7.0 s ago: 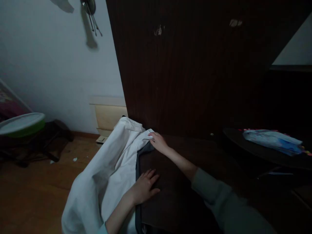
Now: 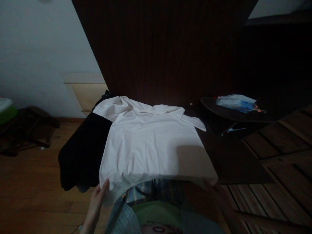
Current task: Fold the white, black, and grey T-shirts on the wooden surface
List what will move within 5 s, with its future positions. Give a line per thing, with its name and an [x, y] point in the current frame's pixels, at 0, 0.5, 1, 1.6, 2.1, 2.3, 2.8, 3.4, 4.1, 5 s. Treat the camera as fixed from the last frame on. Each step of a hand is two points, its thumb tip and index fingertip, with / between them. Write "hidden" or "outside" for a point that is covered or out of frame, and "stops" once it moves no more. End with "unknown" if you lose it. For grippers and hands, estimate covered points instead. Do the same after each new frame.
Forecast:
white T-shirt: [154, 144] [160, 166] [160, 148] [157, 146] [157, 148] [157, 147] [159, 144] [162, 143] hidden [163, 144]
left hand: [109, 179]/[110, 182] [98, 202]/[102, 205] [111, 172]/[109, 175] [111, 165]/[107, 169] [130, 128]/[131, 125] [137, 119]/[139, 112] [149, 116]/[147, 108] [136, 124]/[135, 121] unknown

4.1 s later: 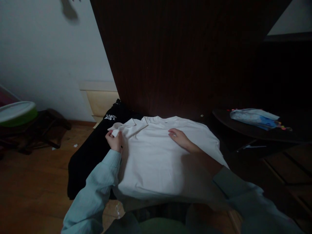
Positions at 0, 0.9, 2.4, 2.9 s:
right hand: [169, 134]/[168, 133] [170, 130]/[169, 134] [159, 133]/[159, 133] [161, 131]/[161, 132]

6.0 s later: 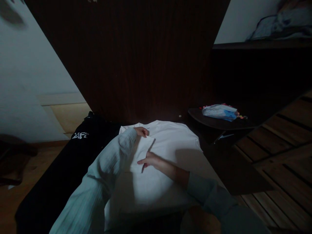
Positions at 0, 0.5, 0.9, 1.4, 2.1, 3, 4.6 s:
white T-shirt: [161, 169] [166, 168] [175, 165] [176, 167] [174, 165] [172, 169] [174, 170]
left hand: [149, 140]/[145, 136] [157, 125]/[157, 125] [168, 123]/[168, 122] [160, 128]/[159, 126] [138, 128]/[137, 129] [139, 135]/[138, 131] outside/[198, 208]
right hand: [138, 164]/[138, 159] [165, 141]/[165, 144] [181, 140]/[183, 142] [184, 144]/[187, 143] [177, 128]/[180, 127] [174, 131]/[174, 128] [151, 165]/[147, 155]

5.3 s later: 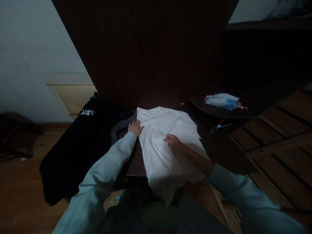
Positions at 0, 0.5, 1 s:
right hand: [165, 140]/[167, 141] [175, 162]/[171, 161] unknown

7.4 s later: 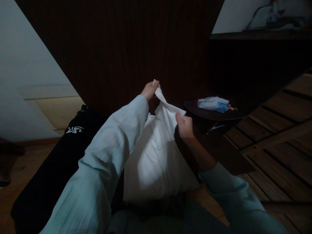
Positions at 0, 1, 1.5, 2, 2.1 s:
white T-shirt: [158, 156] [151, 157] [162, 156] stops
left hand: [157, 82]/[160, 84] [134, 105]/[133, 99] [142, 141]/[139, 132] stops
right hand: [175, 113]/[179, 126] [172, 113]/[169, 120] [179, 129]/[180, 129] [168, 126]/[171, 126] [168, 124]/[173, 124]

